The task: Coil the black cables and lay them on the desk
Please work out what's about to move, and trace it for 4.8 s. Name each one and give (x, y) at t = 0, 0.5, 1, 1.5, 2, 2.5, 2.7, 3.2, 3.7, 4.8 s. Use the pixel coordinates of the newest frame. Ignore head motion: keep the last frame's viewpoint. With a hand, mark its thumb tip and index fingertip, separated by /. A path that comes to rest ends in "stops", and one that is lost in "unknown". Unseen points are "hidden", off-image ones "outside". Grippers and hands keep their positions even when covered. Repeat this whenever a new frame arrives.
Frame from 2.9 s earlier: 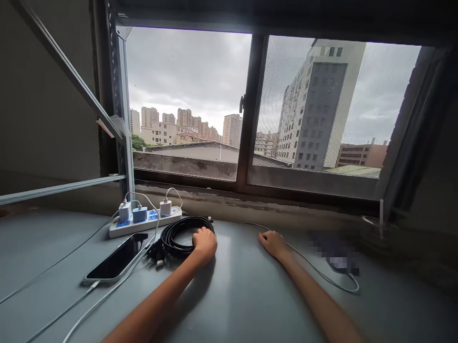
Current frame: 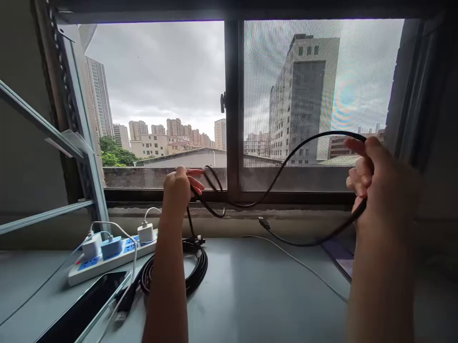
black HDMI cable: (268, 191) (256, 192) (243, 193) (250, 210) (269, 206) (255, 192) (252, 191) (269, 200) (266, 183) (257, 198)
left hand: (183, 167)/(202, 175) (214, 172)/(225, 188) (238, 163)/(242, 175) (232, 155)/(231, 186) (248, 171)/(236, 156) (234, 168)/(227, 191) (231, 168)/(223, 186) (265, 205)/(266, 228) (257, 187)/(259, 186) (243, 172)/(229, 193)

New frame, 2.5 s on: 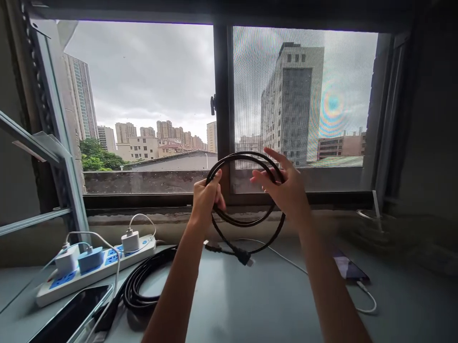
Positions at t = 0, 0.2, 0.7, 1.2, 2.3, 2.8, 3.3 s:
black HDMI cable: (245, 195) (242, 195) (259, 203) (255, 186) (248, 201) (234, 200) (239, 202)
left hand: (224, 171)/(217, 195) (220, 172)/(212, 190) (256, 208)/(257, 232) (247, 190)/(249, 189) (233, 176)/(218, 198) (226, 171)/(203, 195) (227, 169)/(209, 193)
right hand: (255, 171)/(262, 151) (248, 175)/(248, 167) (260, 175)/(250, 159) (258, 176)/(259, 158) (255, 173)/(253, 175) (248, 180)/(252, 180) (244, 182)/(255, 201)

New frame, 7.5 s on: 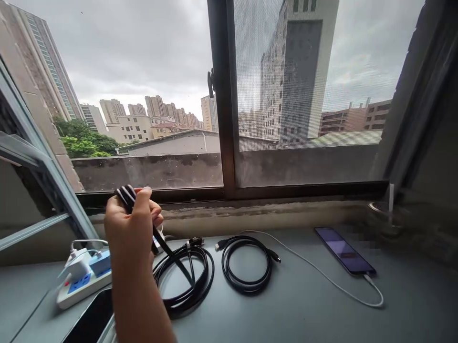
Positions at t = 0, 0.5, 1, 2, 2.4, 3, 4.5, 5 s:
black HDMI cable: (154, 233) (164, 214) (160, 237) (237, 197) (254, 194) (223, 211) (278, 242) (277, 218)
left hand: (155, 190)/(139, 197) (174, 180)/(160, 185) (147, 188)/(157, 192) (151, 177)/(147, 199) (136, 180)/(156, 176) (217, 170)/(232, 207) (252, 186)/(261, 236) (265, 228)/(255, 198)

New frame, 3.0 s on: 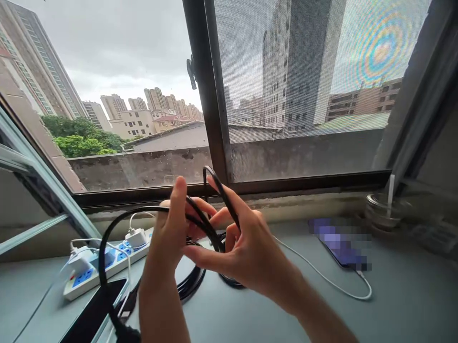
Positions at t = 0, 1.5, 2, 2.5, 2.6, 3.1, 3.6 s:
black HDMI cable: (190, 224) (250, 252) (242, 233) (243, 228) (243, 230) (247, 230) (263, 209)
left hand: (184, 178)/(207, 215) (223, 194)/(235, 245) (213, 254)/(212, 215) (208, 229)/(214, 189) (189, 221)/(204, 183) (139, 206)/(149, 210) (233, 200)/(221, 169)
right hand: (184, 260)/(208, 178) (240, 219)/(242, 199) (249, 217)/(246, 197) (241, 207)/(238, 195) (240, 209)/(237, 193) (249, 203)/(247, 176) (265, 207)/(253, 183)

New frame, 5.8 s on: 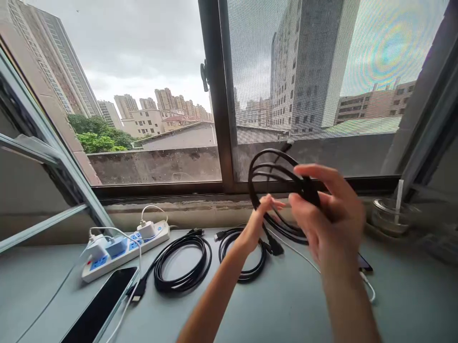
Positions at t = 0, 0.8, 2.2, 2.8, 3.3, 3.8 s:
black HDMI cable: (283, 193) (236, 195) (209, 193) (224, 198) (223, 206) (242, 246)
left hand: (268, 197)/(275, 209) (193, 177)/(213, 205) (160, 185)/(171, 214) (198, 178)/(197, 207) (213, 174)/(201, 203) (231, 231)/(228, 232)
right hand: (288, 196)/(289, 177) (247, 189)/(256, 162) (229, 204)/(231, 203) (236, 200)/(231, 200) (248, 198)/(242, 178) (252, 226)/(244, 220)

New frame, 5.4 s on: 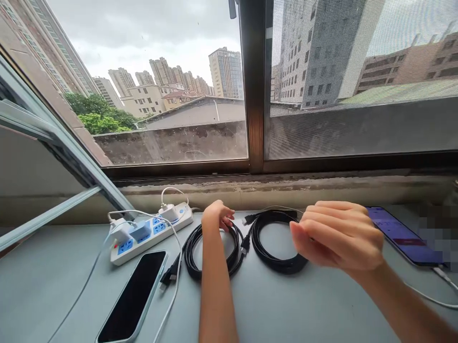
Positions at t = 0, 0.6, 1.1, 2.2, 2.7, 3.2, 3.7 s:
black HDMI cable: (212, 248) (214, 246) (214, 250) (148, 213) hidden hidden hidden
left hand: (235, 214)/(233, 221) (244, 217)/(236, 227) (241, 225)/(236, 229) (161, 168)/(147, 170) (128, 162)/(115, 176) (201, 178)/(201, 157) (243, 248)/(272, 241)
right hand: (291, 222)/(321, 256) (324, 220)/(353, 251) (317, 229)/(344, 256) (217, 276)/(221, 233) outside/(442, 117) unknown

